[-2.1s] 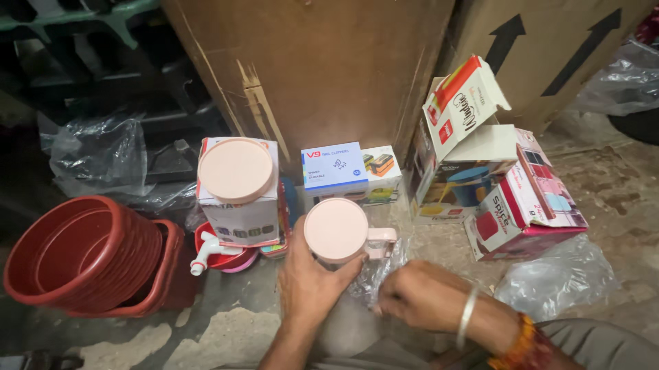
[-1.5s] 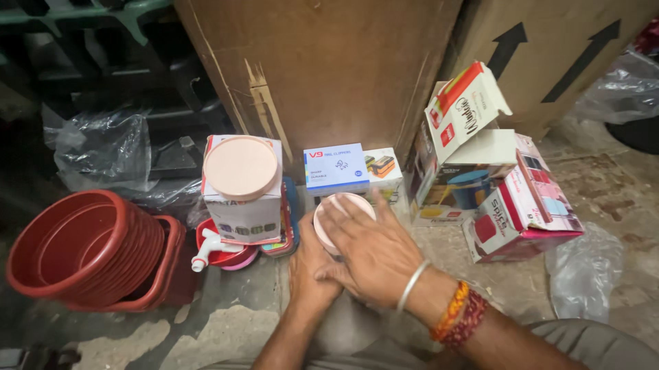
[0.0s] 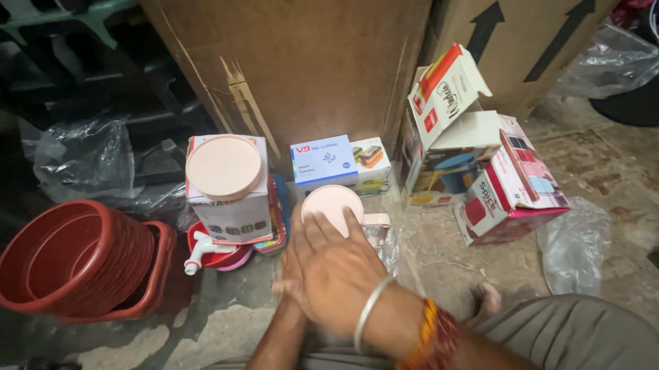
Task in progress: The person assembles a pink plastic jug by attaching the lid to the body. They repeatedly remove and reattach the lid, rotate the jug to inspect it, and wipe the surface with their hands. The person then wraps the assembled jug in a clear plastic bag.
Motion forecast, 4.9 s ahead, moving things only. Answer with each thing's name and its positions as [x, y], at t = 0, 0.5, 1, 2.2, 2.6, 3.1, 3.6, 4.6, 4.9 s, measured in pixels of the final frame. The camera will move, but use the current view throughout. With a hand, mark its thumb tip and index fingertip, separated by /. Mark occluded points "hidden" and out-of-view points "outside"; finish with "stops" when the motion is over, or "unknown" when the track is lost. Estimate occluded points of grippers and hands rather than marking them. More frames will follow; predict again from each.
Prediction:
pink jug with handle and clear top: [333, 223] [329, 228] [331, 224] [350, 223] stops
left hand: [333, 235]/[299, 200] [357, 247]/[305, 204] [356, 244]/[299, 204] [346, 185]/[335, 182] [347, 185]/[337, 181] [344, 183]/[335, 179] [346, 187]/[336, 182] stops
right hand: [277, 286]/[303, 224] [350, 249]/[372, 210] [379, 258]/[368, 210] [369, 247]/[373, 211] [374, 246]/[388, 196] [369, 250]/[370, 200] [377, 251]/[376, 207] [376, 245]/[363, 205] [363, 246]/[351, 208]

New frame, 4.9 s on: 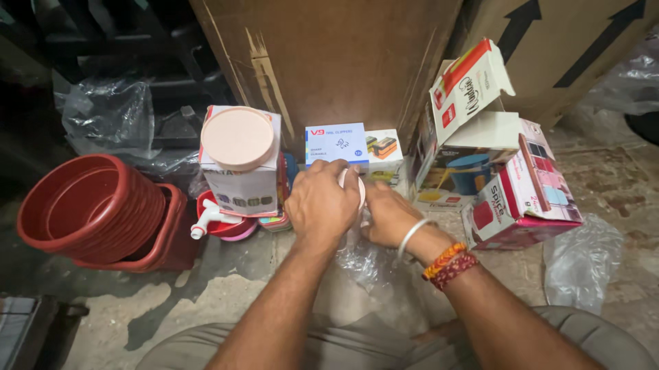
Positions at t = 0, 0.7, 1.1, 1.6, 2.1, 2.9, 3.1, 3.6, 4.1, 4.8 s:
pink jug with handle and clear top: [358, 203] [343, 219] [350, 220] [355, 209] [342, 212] [357, 231] [362, 233] [365, 226] [352, 224] [357, 218]
left hand: [354, 169]/[343, 165] [326, 176]/[318, 173] [359, 265]/[346, 239] [355, 252]/[331, 192] [358, 253]/[314, 193] [357, 267]/[347, 200] [360, 268]/[352, 203] [353, 239]/[319, 194] [306, 219]/[348, 208] [302, 229]/[337, 217]
right hand: [367, 230]/[360, 192] [396, 221]/[383, 207] [400, 202]/[390, 197] [410, 186]/[402, 173] [403, 224]/[395, 186] [361, 235]/[351, 233] [380, 240]/[367, 234] [383, 240]/[367, 227] [367, 226]/[356, 215] [360, 217]/[350, 208]

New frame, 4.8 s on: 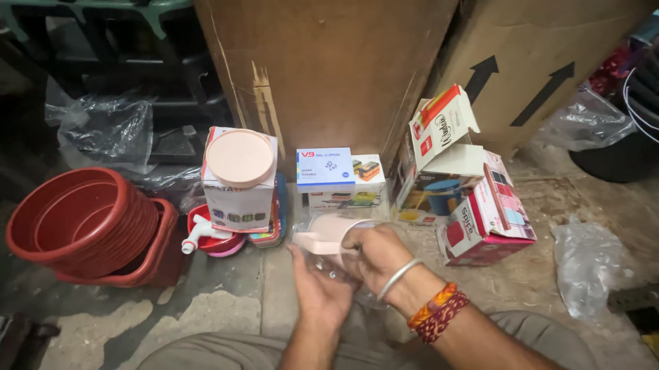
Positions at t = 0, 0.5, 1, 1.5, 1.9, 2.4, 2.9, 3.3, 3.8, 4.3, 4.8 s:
pink jug with handle and clear top: [342, 241] [352, 234] [350, 232] [350, 234] [345, 233] [350, 226] [351, 232] [332, 221] [333, 226] [335, 218] [356, 219]
left hand: [290, 250]/[322, 239] [318, 219]/[350, 215] [329, 215]/[356, 215] [329, 218]/[358, 223] [327, 228]/[355, 233] [304, 256]/[296, 247] [325, 257]/[334, 239] [341, 266]/[315, 234] [310, 247]/[324, 235] [328, 259]/[315, 219] [304, 246]/[304, 236]
right hand: [345, 239]/[336, 231] [331, 291]/[324, 249] [332, 275]/[335, 250] [342, 269]/[353, 272] [350, 283]/[343, 263] [373, 246]/[368, 233] [380, 195]/[375, 178] [390, 203]/[386, 189] [384, 220]/[376, 202] [347, 252]/[366, 204] [362, 245]/[370, 211]

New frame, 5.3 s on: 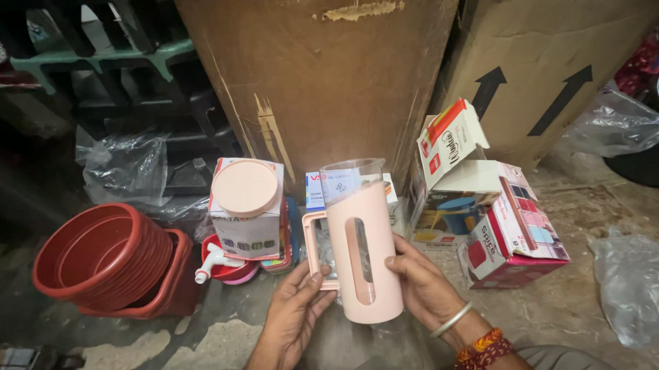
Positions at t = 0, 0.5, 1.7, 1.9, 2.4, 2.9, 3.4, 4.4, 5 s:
pink jug with handle and clear top: [362, 243] [362, 240] [344, 246] [343, 248] [342, 249] [337, 242] [327, 249] [349, 230] [354, 189]
left hand: [315, 276]/[320, 260] [318, 278]/[318, 256] [333, 283]/[335, 255] [339, 288]/[328, 256] [348, 294]/[314, 253] [310, 269]/[335, 257] [336, 288]/[319, 250] [317, 264]/[336, 255] [322, 240]/[318, 211]
right hand: [389, 259]/[375, 233] [377, 259]/[380, 223] [372, 265]/[370, 235] [371, 269]/[369, 239] [370, 271]/[367, 252] [394, 245]/[373, 238] [371, 266]/[373, 234] [363, 266]/[364, 223] [383, 217]/[382, 183]

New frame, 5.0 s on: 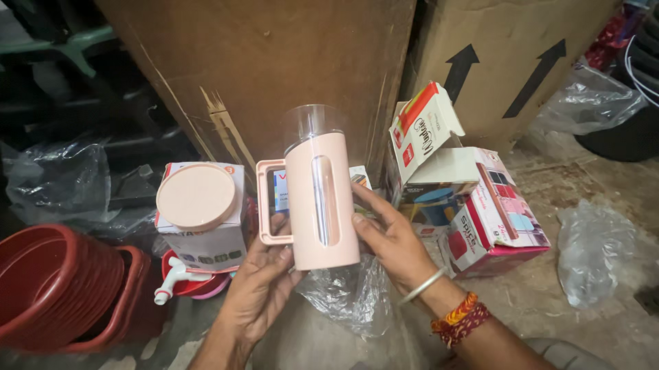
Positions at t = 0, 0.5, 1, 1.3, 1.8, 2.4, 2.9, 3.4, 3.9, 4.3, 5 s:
pink jug with handle and clear top: [320, 191] [318, 203] [306, 213] [317, 216] [312, 222] [308, 224] [303, 238] [297, 207] [308, 220] [312, 233] [300, 246]
left hand: [288, 250]/[283, 217] [288, 256]/[295, 229] [305, 271]/[293, 232] [321, 280]/[292, 234] [300, 269]/[292, 234] [284, 271]/[279, 231] [234, 255]/[278, 227] [266, 257]/[274, 231] [260, 251]/[277, 219] [252, 250]/[279, 221] [286, 265]/[288, 236]
right hand: [352, 221]/[351, 183] [334, 266]/[349, 200] [359, 243]/[350, 215] [342, 258]/[339, 226] [360, 253]/[346, 235] [372, 225]/[362, 192] [374, 231]/[364, 199] [370, 224]/[368, 206] [368, 229]/[372, 195] [380, 212]/[366, 191] [377, 222]/[369, 198]

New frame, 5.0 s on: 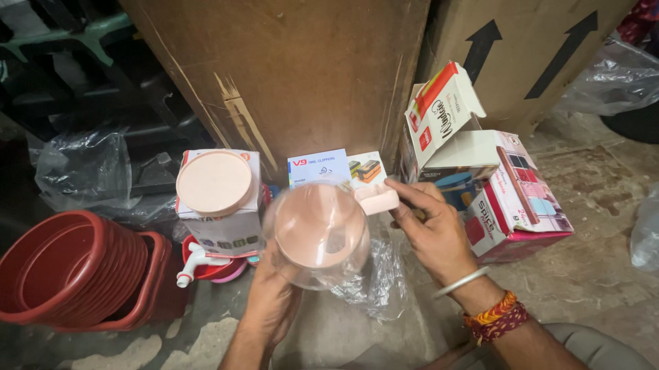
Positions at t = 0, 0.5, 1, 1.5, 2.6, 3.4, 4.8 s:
pink jug with handle and clear top: [317, 232] [318, 197] [324, 216] [323, 223] [334, 215] [324, 197] [351, 181]
crumpled clear plastic bag: [373, 282] [373, 282] [373, 282] [373, 282] [373, 282] [373, 282] [347, 261]
left hand: [304, 252]/[305, 222] [302, 241]/[291, 212] [284, 235]/[294, 214] [296, 242]/[291, 212] [299, 239]/[303, 216] [283, 237]/[297, 215] [407, 312]/[399, 299]
right hand: [396, 208]/[387, 183] [391, 208]/[387, 197] [388, 211]/[386, 195] [395, 219]/[385, 186] [393, 209]/[395, 199] [397, 211]/[397, 198] [396, 204]/[394, 192]

